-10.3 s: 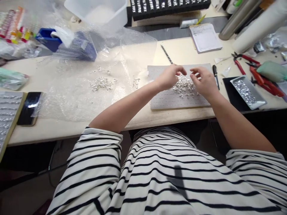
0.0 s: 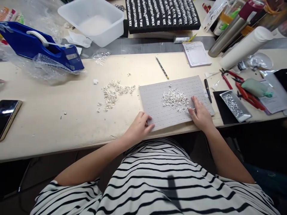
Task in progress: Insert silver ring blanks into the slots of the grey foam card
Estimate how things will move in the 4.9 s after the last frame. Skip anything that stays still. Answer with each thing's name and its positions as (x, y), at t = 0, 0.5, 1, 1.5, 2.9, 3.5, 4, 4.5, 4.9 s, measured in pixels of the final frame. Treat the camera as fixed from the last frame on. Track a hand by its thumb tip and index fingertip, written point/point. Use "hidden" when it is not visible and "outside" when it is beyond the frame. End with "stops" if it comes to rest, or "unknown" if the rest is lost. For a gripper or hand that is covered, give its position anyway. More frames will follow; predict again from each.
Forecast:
grey slotted foam card: (176, 103) (177, 107) (174, 107) (177, 119) (167, 113) stops
silver ring blank: hidden hidden hidden hidden (138, 93) (138, 92) (142, 94) (143, 96) (145, 98)
left hand: (154, 125)/(152, 122) (151, 128)/(149, 115) (150, 133)/(151, 121) (141, 123)/(143, 122) (138, 94)/(136, 95) (138, 93)/(137, 94) (140, 96)/(140, 96) (143, 98)/(142, 98) (144, 101)/(145, 100)
right hand: (189, 109)/(192, 96) (189, 114)/(202, 98) (201, 112)/(207, 102) (204, 115)/(209, 103) (144, 101)/(145, 99) (144, 105)/(146, 105) (146, 95)/(143, 91) (144, 98)/(143, 96) (144, 98)/(146, 96)

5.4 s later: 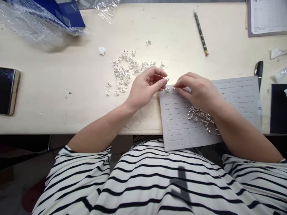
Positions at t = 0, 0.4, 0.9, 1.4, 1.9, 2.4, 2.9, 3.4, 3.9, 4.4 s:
silver ring blank: (174, 88) (171, 77) stops
silver ring blank: (168, 80) (168, 79) (179, 83) (183, 87) (178, 75) stops
left hand: (165, 82)/(166, 79) (166, 80)/(163, 79) (168, 88)/(170, 83) (166, 93)/(165, 86) (166, 92)/(165, 89) (159, 81)/(159, 76) (160, 84)/(161, 77) (180, 91)/(179, 86) (163, 81)/(163, 80) (165, 92)/(161, 91)
right hand: (177, 89)/(174, 89) (174, 88)/(173, 85) (177, 87)/(178, 85) (184, 89)/(184, 90) (191, 85)/(189, 87) (194, 55)/(191, 56) (206, 83)/(206, 84) (178, 88)/(171, 84) (180, 82)/(175, 80) (176, 83)/(173, 83)

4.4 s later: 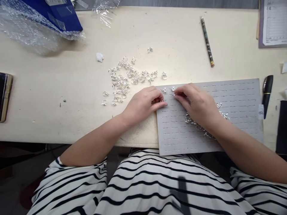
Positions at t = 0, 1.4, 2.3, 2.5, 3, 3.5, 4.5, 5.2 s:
silver ring blank: (162, 100) (163, 97) (161, 96) (161, 96) (161, 96) (161, 96) (166, 98) (171, 105)
left hand: (166, 104)/(161, 103) (162, 99)/(162, 99) (162, 100)/(164, 102) (162, 99)/(164, 101) (162, 101)/(163, 100) (163, 100)/(164, 101) (167, 101)/(171, 100) (174, 108)/(171, 104)
right hand: (177, 96)/(174, 94) (172, 96)/(178, 97) (173, 102)/(177, 101) (173, 102)/(176, 99) (176, 102)/(175, 98) (172, 101)/(175, 97) (175, 100)/(173, 98) (175, 109)/(176, 109)

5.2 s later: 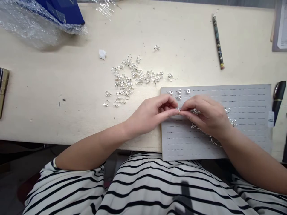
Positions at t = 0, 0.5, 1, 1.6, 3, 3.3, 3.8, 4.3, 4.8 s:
silver ring blank: (178, 110) (176, 118) (189, 101) (188, 99) stops
left hand: (181, 112)/(178, 108) (186, 116)/(177, 116) (177, 114)/(183, 119) (178, 116)/(183, 120) (163, 109)/(175, 101) (164, 109)/(175, 101) (163, 109)/(175, 99) stops
right hand: (181, 113)/(182, 113) (180, 124)/(176, 119) (193, 106)/(190, 99) (191, 102)/(191, 98) (189, 106)/(182, 97) (189, 108)/(181, 99) stops

